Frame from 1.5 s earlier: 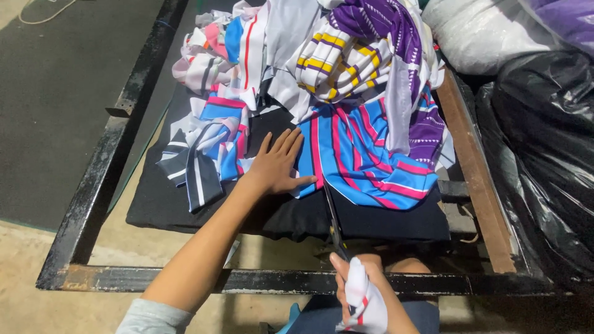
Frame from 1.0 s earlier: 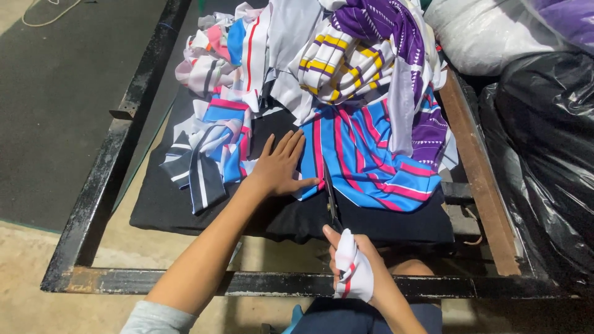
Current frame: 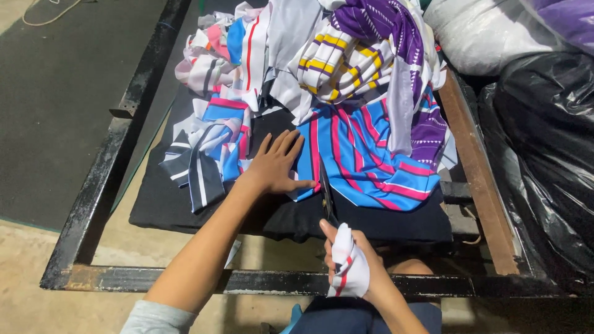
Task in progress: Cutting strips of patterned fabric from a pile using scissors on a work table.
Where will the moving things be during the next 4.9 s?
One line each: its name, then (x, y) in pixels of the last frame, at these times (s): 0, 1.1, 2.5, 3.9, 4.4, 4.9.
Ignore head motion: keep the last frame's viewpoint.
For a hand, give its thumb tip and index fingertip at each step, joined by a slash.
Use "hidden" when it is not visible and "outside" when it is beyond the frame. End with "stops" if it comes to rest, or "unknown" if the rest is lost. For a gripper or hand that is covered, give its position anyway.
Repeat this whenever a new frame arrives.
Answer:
large black scissors: (327, 204) (347, 223) (381, 242) (381, 211) (354, 234) (353, 228)
blue and pink fabric strip: hidden (297, 182) (273, 149) (261, 141) (253, 141) (253, 141)
left hand: (315, 185)/(302, 137) (310, 170)/(303, 139) (351, 181)/(348, 155) (322, 180)/(313, 133) (317, 181)/(294, 128) (315, 182)/(287, 128)
right hand: (320, 223)/(333, 256) (348, 241)/(350, 273) (389, 294)/(387, 316) (381, 231)/(390, 253) (369, 258)/(376, 284) (363, 254)/(378, 282)

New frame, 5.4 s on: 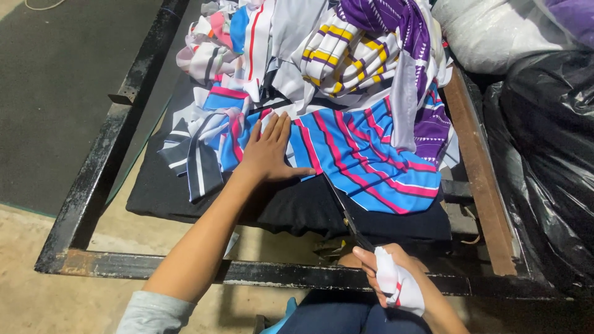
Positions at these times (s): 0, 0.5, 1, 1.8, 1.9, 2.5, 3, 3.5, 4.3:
large black scissors: (350, 223) (349, 219) (347, 218) (340, 209) (340, 209) (377, 214) (381, 183) (329, 232) (326, 212)
blue and pink fabric strip with white edge: hidden hidden hidden hidden hidden (293, 170) (300, 174) (299, 165) (297, 155)
right hand: (356, 250)/(375, 273) (360, 245)/(375, 272) (347, 244)/(378, 269) (346, 231)/(363, 267) (341, 235)/(365, 267) (382, 257)/(387, 279) (372, 218)/(377, 244) (339, 255)/(343, 283) (328, 239)/(336, 271)

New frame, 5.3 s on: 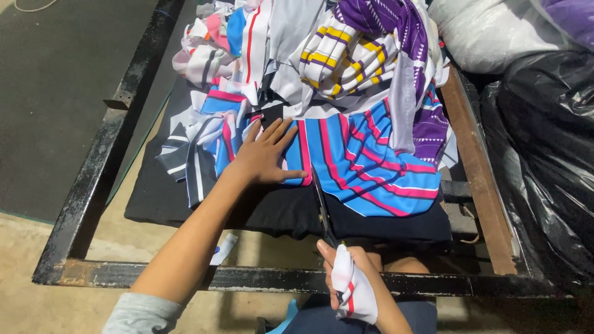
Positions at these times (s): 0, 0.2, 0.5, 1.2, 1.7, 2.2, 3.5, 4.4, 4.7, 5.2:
large black scissors: (324, 218) (322, 211) (323, 213) (322, 207) (318, 201) (316, 194) (314, 182) (312, 178) (321, 196) (333, 207)
blue and pink fabric strip with white edge: (297, 159) (297, 159) (297, 159) (297, 159) (297, 159) (297, 159) (297, 159) (297, 159) (290, 173) (295, 176)
right hand: (323, 251)/(332, 283) (335, 250)/(329, 272) (320, 241)/(333, 274) (324, 234)/(325, 256) (309, 223)/(323, 256) (309, 218)/(320, 247) (306, 206)/(322, 224) (308, 209)/(318, 224) (315, 217)/(331, 250) (333, 227)/(348, 262)

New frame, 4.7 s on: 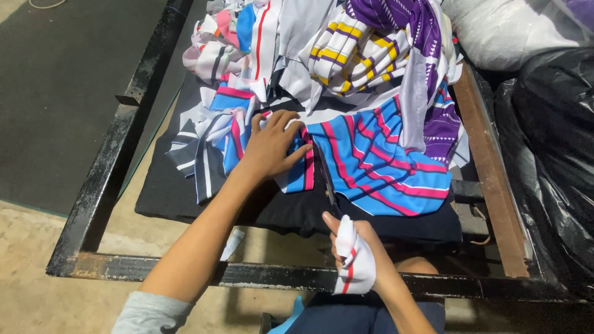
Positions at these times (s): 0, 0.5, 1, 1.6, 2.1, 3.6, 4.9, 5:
large black scissors: (330, 195) (342, 206) (339, 186) (337, 181) (335, 181) (325, 173) (316, 151) (315, 147)
left hand: (310, 152)/(300, 129) (320, 165)/(311, 120) (314, 161)/(310, 124) (309, 164)/(307, 131) (308, 163)/(305, 134) (306, 165)/(304, 135) (306, 163)/(304, 137) (303, 157)/(302, 139)
right hand: (324, 215)/(340, 249) (341, 226)/(356, 262) (346, 210)/(352, 235) (340, 198)/(353, 218) (339, 200)/(352, 218) (334, 204)/(343, 208) (321, 182)/(317, 191) (319, 181)/(313, 191)

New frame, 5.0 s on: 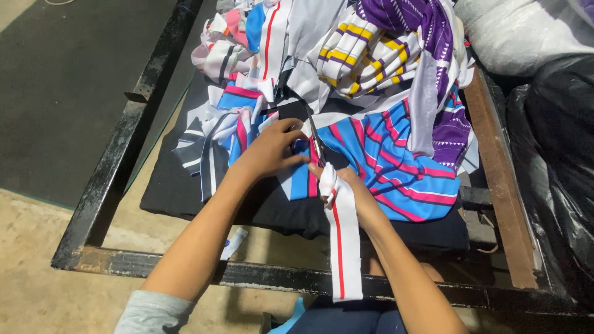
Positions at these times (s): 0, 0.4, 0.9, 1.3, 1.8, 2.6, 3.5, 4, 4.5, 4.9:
large black scissors: (318, 148) (387, 202) (428, 208) (430, 211) (426, 207) (434, 210) (432, 210) (417, 219) (386, 269) (366, 266)
blue fabric with pink stripes: (392, 165) (392, 165) (381, 140) (367, 129) (369, 119) (375, 128) (365, 145) (360, 147) (356, 143) (356, 143)
blue and pink fabric strip with white edge: (302, 173) (271, 141) (270, 126) stops
left hand: (306, 159)/(306, 140) (281, 120)/(283, 93) (348, 119)/(332, 98) (401, 161)/(378, 131) (381, 108)/(358, 125) (395, 183)/(394, 180) (368, 151)/(355, 121) (344, 206)/(345, 157) (336, 212)/(331, 146) (332, 204)/(318, 137)
right hand: (322, 183)/(316, 193) (378, 240)/(391, 263) (415, 247)/(408, 271) (418, 251)/(411, 273) (413, 247)/(409, 268) (420, 244)/(410, 268) (421, 246)/(405, 268) (422, 256)/(412, 286) (408, 304)/outside (376, 299)/outside

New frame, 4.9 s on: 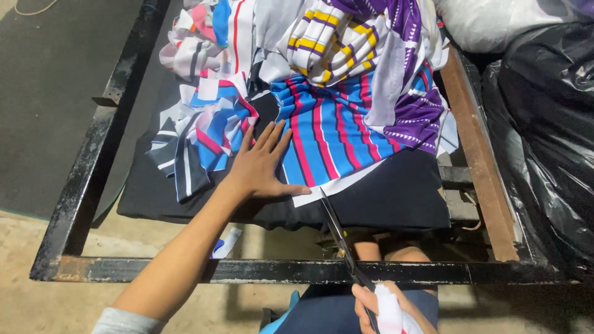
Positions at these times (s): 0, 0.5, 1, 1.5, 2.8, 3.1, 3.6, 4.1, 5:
large black scissors: (344, 250) (341, 245) (339, 240) (337, 237) (337, 238) (338, 235) stops
right hand: (355, 281)/(367, 319) (347, 277)/(365, 313) (343, 272)/(361, 308) (340, 269)/(361, 305) (339, 266)/(362, 301) (342, 266)/(359, 304) (341, 267)/(356, 305) (344, 269)/(354, 304) (337, 263)/(355, 300)

